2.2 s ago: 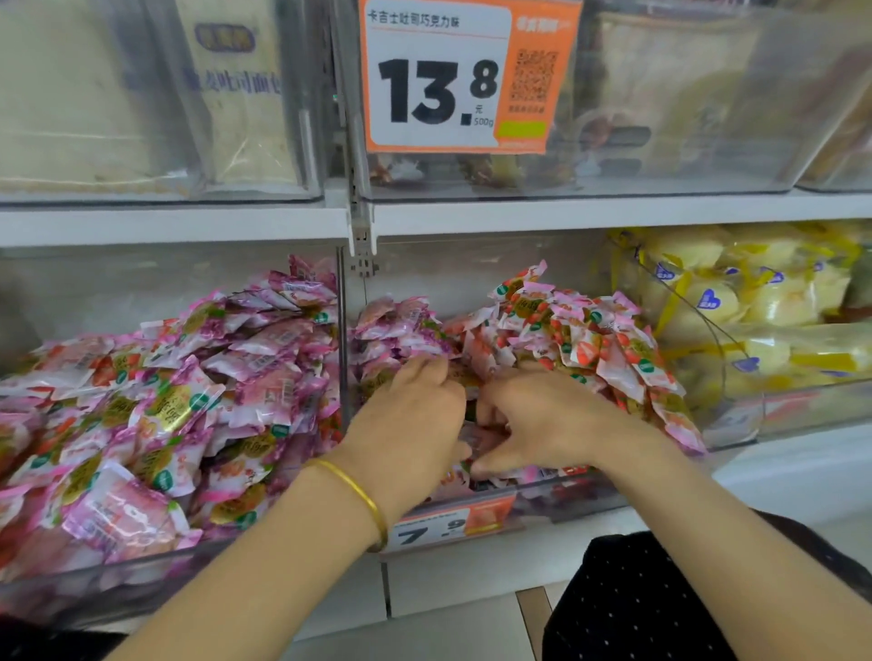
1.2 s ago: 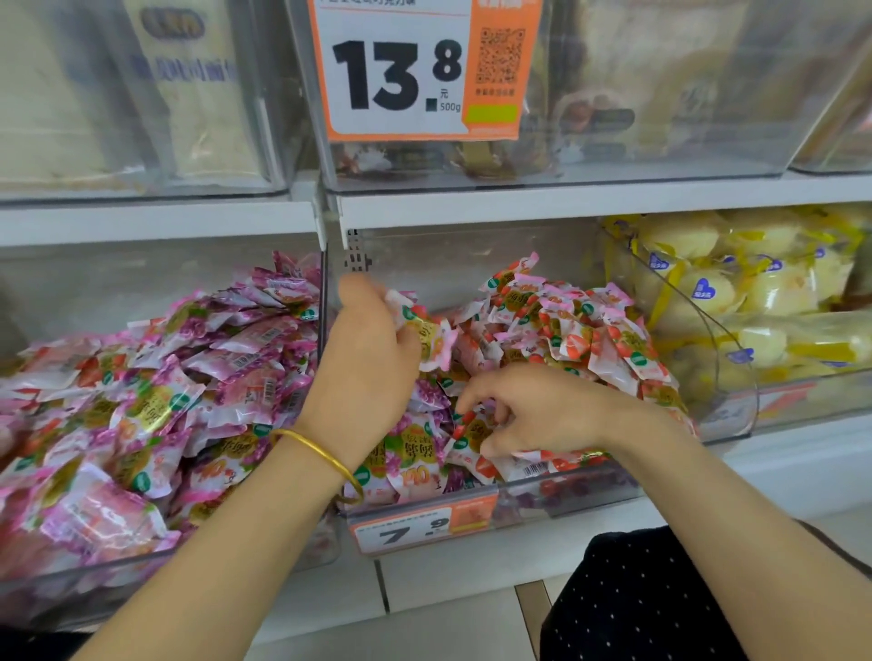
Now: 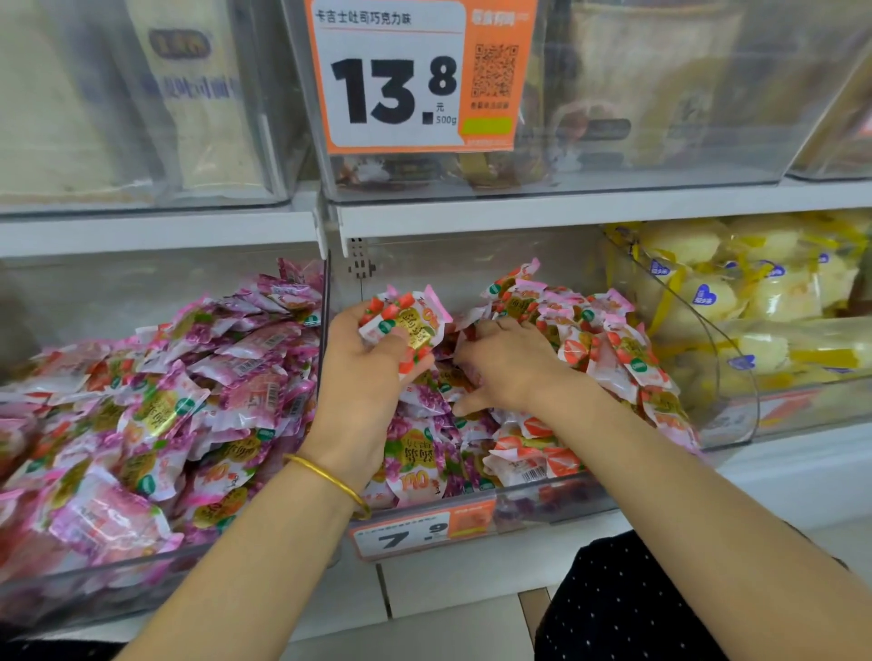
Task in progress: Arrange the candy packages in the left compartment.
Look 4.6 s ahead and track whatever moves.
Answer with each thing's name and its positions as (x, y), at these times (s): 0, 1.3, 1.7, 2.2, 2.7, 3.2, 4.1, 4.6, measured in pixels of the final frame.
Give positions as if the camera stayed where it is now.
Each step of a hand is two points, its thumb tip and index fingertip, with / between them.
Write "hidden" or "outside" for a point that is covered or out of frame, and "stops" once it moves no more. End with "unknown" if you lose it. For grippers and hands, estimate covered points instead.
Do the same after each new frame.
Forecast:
strawberry candy packet: (407, 324) (120, 418) outside (27, 333) (109, 357) (95, 357) (66, 357) (66, 357)
pink strawberry candy packets: hidden (154, 384) outside (40, 310) (81, 310) (2, 322) (46, 297) (45, 300)
left hand: (400, 325)/(394, 300) (112, 403)/(152, 365) outside outside (66, 369)/(74, 329) (30, 336)/(65, 343) outside (58, 364)/(55, 360)
right hand: (450, 402)/(454, 354) (212, 409)/(195, 369) (34, 418)/(51, 385) (67, 300)/(50, 298) (109, 293)/(119, 287) (61, 327)/(52, 314) (74, 308)/(97, 276) (75, 310)/(96, 279)

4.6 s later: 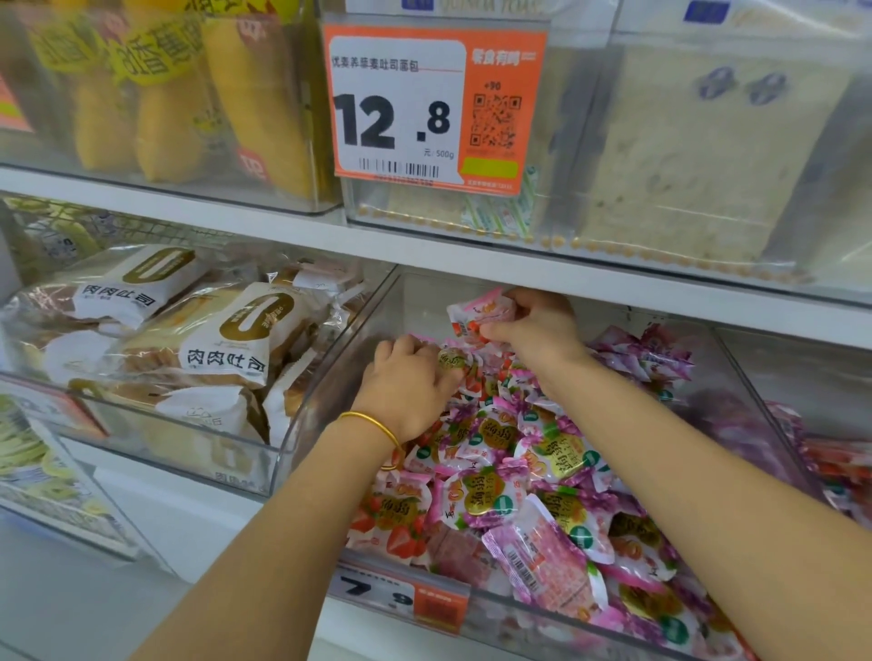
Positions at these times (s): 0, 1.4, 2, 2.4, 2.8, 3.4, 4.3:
pink strawberry candy packets: (480, 316) (440, 352) (440, 341) (440, 366) stops
grape candy packet: hidden hidden hidden hidden hidden (595, 468) (627, 442)
left hand: (454, 368)/(434, 359) (418, 392)/(432, 348) (407, 378)/(423, 353) (412, 376)/(435, 354) (437, 439)/(462, 435) (456, 446)/(461, 436) (491, 428)/(469, 430)
right hand: (475, 325)/(487, 302) (428, 379)/(434, 338) (456, 328)/(461, 322) (436, 414)/(435, 428) (476, 448)/(449, 408) (588, 488)/(550, 455) (609, 412)/(612, 417)

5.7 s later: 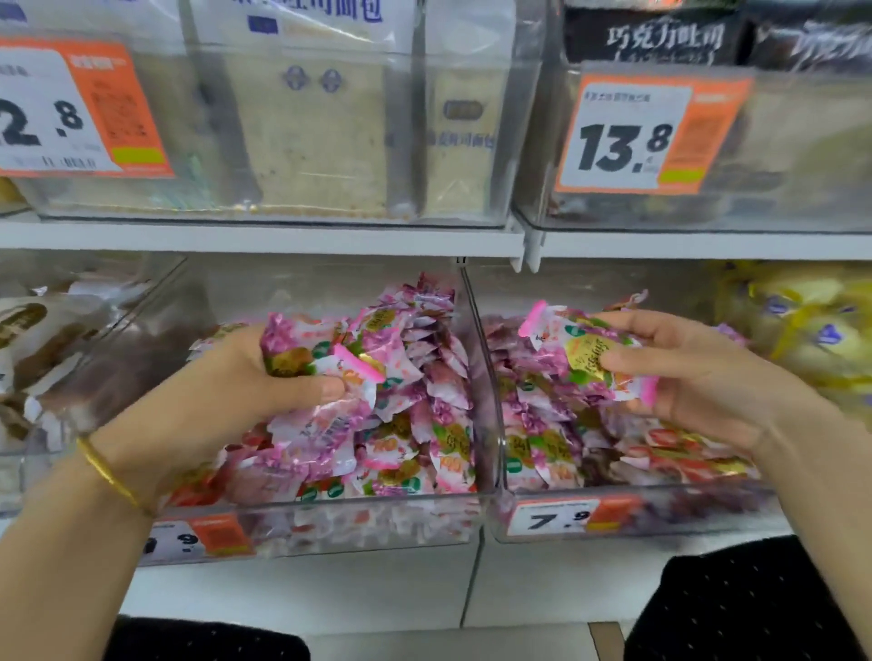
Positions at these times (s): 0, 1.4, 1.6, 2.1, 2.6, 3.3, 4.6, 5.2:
grape candy packet: (586, 353) (603, 385) (577, 392) (584, 402) stops
bunch of grape candy packets: (334, 375) (538, 326) (543, 325) (554, 341) (600, 379) (594, 381) (547, 364) (542, 351)
left hand: (374, 388)/(358, 372) (554, 310)/(509, 335) (553, 312)/(513, 329) (581, 318)/(562, 316) (597, 359)/(600, 351) (618, 363)/(590, 342) (577, 362)/(550, 337) (571, 348)/(537, 347)
right hand: (596, 366)/(570, 325) (581, 370)/(573, 362) (557, 393)/(544, 352) (581, 326)/(576, 315) (613, 367)/(613, 355) (607, 368)/(604, 358) (565, 345)/(557, 322) (681, 322)/(663, 325)

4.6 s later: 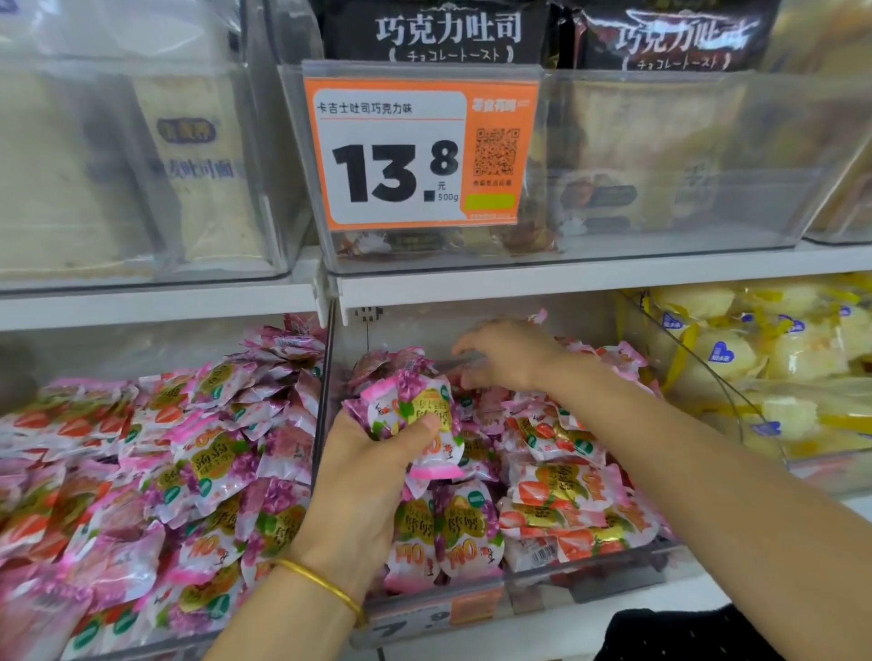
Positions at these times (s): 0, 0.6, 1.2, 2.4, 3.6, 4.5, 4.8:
bunch of grape candy packets: (410, 420) (407, 402) (410, 369) (477, 351) (449, 383) (435, 378) (428, 382)
left hand: (439, 417)/(417, 384) (434, 400)/(409, 394) (436, 362)/(417, 362) (491, 350)/(462, 322) (438, 403)/(435, 364) (432, 355)/(428, 351) (428, 355)/(428, 350)
right hand: (459, 380)/(454, 352) (579, 346)/(564, 348) (487, 394)/(487, 407) (526, 411)/(527, 403) (455, 376)/(457, 358) (446, 406)/(429, 372) (440, 396)/(434, 381)

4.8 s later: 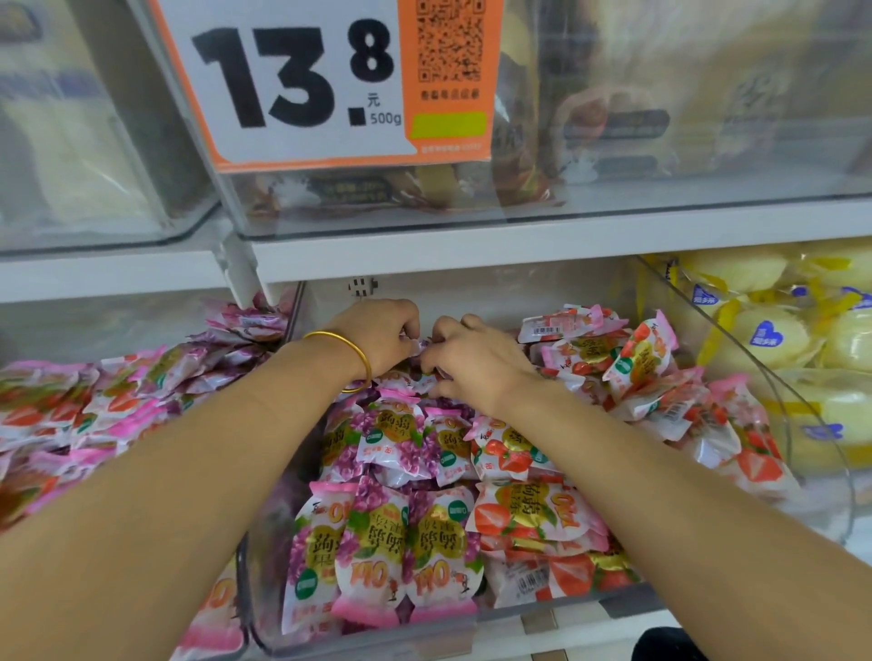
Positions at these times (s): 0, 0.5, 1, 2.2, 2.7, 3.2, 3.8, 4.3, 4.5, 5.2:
bunch of grape candy packets: (416, 365) (418, 367) (456, 362) (437, 371) hidden hidden hidden hidden hidden hidden
strawberry candy packet: hidden (434, 356) (505, 304) (372, 388) (394, 402) (393, 405) (361, 404) (357, 400) (331, 394) (323, 401)
strawberry candy packet: hidden hidden hidden hidden (448, 390) (438, 409) (419, 419) (396, 406) (366, 400) (361, 409)
strawberry candy packet: hidden hidden hidden (526, 396) (498, 377) (463, 399) (469, 366) (442, 418) (412, 411) (408, 415)
strawberry candy packet: (561, 324) (561, 324) (561, 324) (561, 324) (561, 324) (561, 324) (561, 324) (561, 324) (547, 330) (494, 349)
left hand: (415, 335)/(417, 329) (419, 336)/(416, 331) (451, 368)/(458, 327) (398, 410)/(402, 369) (419, 402)/(429, 383) (413, 407)/(430, 387) (424, 430)/(422, 385) (435, 431)/(418, 372) (411, 417)/(393, 378) (408, 422)/(389, 405)
right hand: (429, 382)/(423, 365) (431, 348)/(426, 353) (532, 271)/(519, 263) (538, 386)/(560, 409) (476, 360)/(477, 371) (449, 379)/(449, 385) (455, 346)/(436, 349) (416, 397)/(440, 390) (504, 341)/(486, 341) (516, 328)/(504, 362)

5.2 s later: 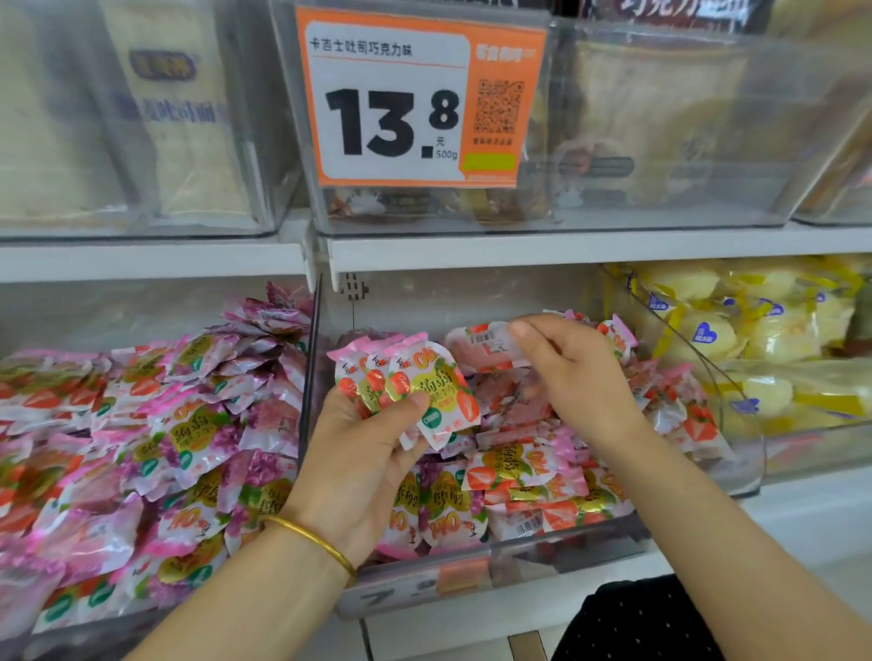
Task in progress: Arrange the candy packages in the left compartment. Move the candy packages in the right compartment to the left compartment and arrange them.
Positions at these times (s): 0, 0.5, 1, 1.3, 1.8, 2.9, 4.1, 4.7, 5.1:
strawberry candy packet: (360, 376) (29, 500) outside outside outside (38, 387) outside stops
strawberry candy packet: (391, 383) (108, 492) outside outside (11, 375) (60, 386) outside stops
strawberry candy packet: (431, 388) (232, 468) outside (82, 335) (91, 369) (51, 383) (24, 390) stops
strawberry candy packet: (485, 346) (283, 443) (15, 444) (109, 329) (117, 363) (80, 377) (59, 385) stops
pink grape candy packets: hidden hidden (60, 548) (60, 548) (60, 548) (60, 548) (66, 544) outside (20, 448)
left hand: (429, 395)/(416, 379) (259, 469)/(263, 415) outside (21, 336)/outside (54, 359)/(16, 350) (114, 396)/(125, 335) (115, 519)/(134, 402) (44, 439)/(34, 354) (42, 587)/(74, 550)
right hand: (515, 321)/(504, 350) (243, 506)/(293, 383) (13, 438)/(32, 395) (94, 319)/(125, 315) (94, 346)/(125, 332) (139, 375)/(96, 365) (158, 436)/(106, 420) (21, 463)/(68, 419) (79, 437)/(131, 390)

